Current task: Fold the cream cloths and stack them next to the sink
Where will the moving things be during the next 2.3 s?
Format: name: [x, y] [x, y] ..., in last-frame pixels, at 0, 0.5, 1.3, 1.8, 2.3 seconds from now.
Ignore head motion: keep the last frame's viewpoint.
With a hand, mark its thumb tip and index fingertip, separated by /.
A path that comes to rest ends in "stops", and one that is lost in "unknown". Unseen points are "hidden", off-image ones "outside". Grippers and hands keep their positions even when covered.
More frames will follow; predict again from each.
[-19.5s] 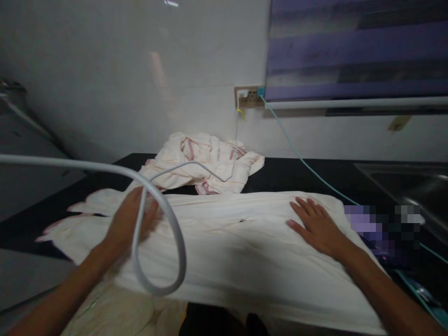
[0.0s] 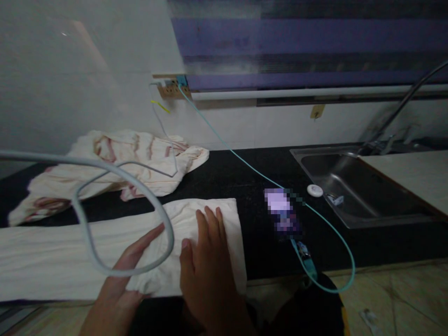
cream cloth with pink trim: [126, 254] [131, 246] [145, 237] stops
right hand: [191, 248]/[196, 215] [186, 255]/[191, 226] [193, 245]/[200, 219] [215, 241]/[222, 216] [214, 241]/[223, 216]

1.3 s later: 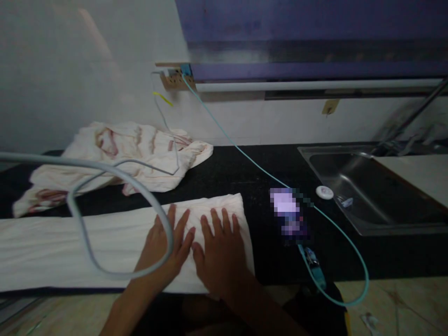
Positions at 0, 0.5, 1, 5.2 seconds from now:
cream cloth with pink trim: [126, 247] [126, 247] [126, 247] [151, 250]
left hand: [189, 235]/[191, 214] [214, 231]/[204, 210] [214, 232]/[206, 210] unknown
right hand: [194, 244]/[202, 217] [218, 241]/[225, 215] [217, 241]/[226, 215] [170, 242]/[189, 214]

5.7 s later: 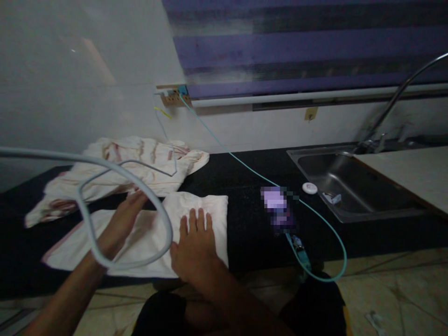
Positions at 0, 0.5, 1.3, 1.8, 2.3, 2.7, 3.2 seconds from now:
cream cloth with pink trim: [154, 238] [182, 252] [182, 252] [182, 252] [186, 256] [174, 282] [198, 258]
left hand: [154, 196]/[154, 190] [192, 240]/[191, 216] [156, 244]/[166, 230] [157, 240]/[162, 226] [134, 234]/[131, 239] [188, 214]/[184, 212] [212, 225]/[207, 234]
right hand: [169, 243]/[185, 216] [199, 250]/[206, 222] [206, 254]/[212, 225] [182, 238]/[188, 217] [181, 242]/[187, 220] [201, 223]/[197, 211] [195, 274]/[183, 264]

